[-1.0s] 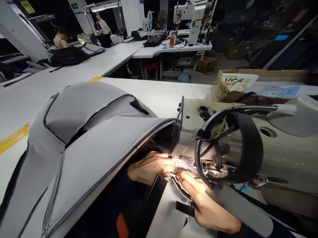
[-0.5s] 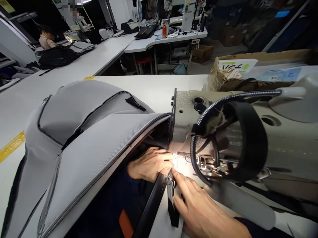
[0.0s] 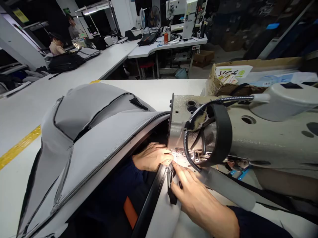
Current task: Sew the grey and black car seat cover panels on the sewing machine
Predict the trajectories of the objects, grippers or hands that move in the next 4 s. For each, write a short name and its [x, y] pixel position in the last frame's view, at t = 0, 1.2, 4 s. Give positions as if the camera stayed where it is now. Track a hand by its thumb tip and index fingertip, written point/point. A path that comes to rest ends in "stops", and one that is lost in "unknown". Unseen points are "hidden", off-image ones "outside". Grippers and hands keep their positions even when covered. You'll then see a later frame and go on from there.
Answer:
grey and black car seat cover: [97, 152] [104, 143] hidden
left hand: [170, 164]/[167, 163] [170, 158]/[166, 157] unknown
right hand: [184, 191]/[171, 183] [178, 182]/[170, 176] unknown

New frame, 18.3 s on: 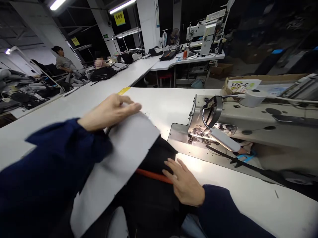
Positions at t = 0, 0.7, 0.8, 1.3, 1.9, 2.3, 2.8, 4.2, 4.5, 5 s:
grey and black car seat cover: [134, 195] [90, 173] [90, 175] [89, 173] [97, 170] [109, 163] [112, 161] [111, 165] [108, 167] [107, 169]
long grey panel with black edge: [114, 169] [140, 195] [140, 195] [145, 194] [156, 189] [170, 184] [174, 183] [178, 191] [179, 200] [173, 204]
short black fabric strap: hidden hidden hidden hidden hidden hidden hidden hidden [211, 152] [199, 174]
left hand: [142, 106]/[136, 113] [164, 148]/[162, 147] [167, 149]/[162, 148] [171, 141]/[171, 139] [177, 141]/[173, 139] [187, 138]/[182, 137] [188, 138]/[185, 137] [198, 166]/[193, 163] [193, 164]/[195, 168] [206, 156]/[205, 162]
right hand: [177, 184]/[164, 171] [166, 171]/[163, 165] [165, 169]/[163, 164] [167, 177]/[167, 178] [174, 179]/[173, 183] [189, 175]/[187, 182] [193, 174]/[186, 173] [226, 154]/[221, 156] [215, 157]/[217, 158] [203, 188]/[193, 184]

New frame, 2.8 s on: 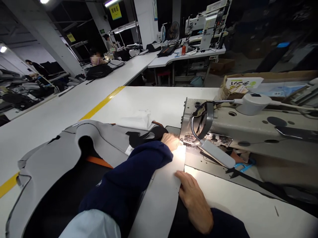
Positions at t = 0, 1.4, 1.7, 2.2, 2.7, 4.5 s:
grey and black car seat cover: [89, 175] [84, 182] [79, 187] [77, 189] [77, 189] [91, 179]
long grey panel with black edge: [160, 198] [162, 209] [161, 223] [154, 229] [154, 229] [163, 208]
short black fabric strap: hidden hidden [204, 160] [185, 193] [190, 180] hidden
left hand: [181, 144]/[178, 142] [188, 176]/[184, 172] [182, 176]/[185, 179] [194, 170]/[195, 175] [195, 176]/[195, 173] [180, 142]/[178, 142]
right hand: [182, 187]/[175, 185] [220, 163]/[215, 164] [208, 166]/[211, 166] [189, 210]/[177, 207] [194, 180]/[191, 180] [191, 191]/[180, 178]

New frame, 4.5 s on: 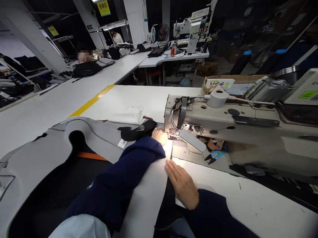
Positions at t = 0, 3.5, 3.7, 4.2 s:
grey and black car seat cover: [79, 172] [108, 140] [112, 140] [112, 138]
long grey panel with black edge: [149, 192] [161, 148] [160, 143] [162, 143]
left hand: [167, 136]/[166, 136] [166, 158]/[168, 154] [162, 165]/[169, 162] [164, 172]/[169, 167]
right hand: [175, 176]/[165, 166] [155, 169]/[151, 168] [159, 159]/[156, 162] [155, 194]/[157, 181]

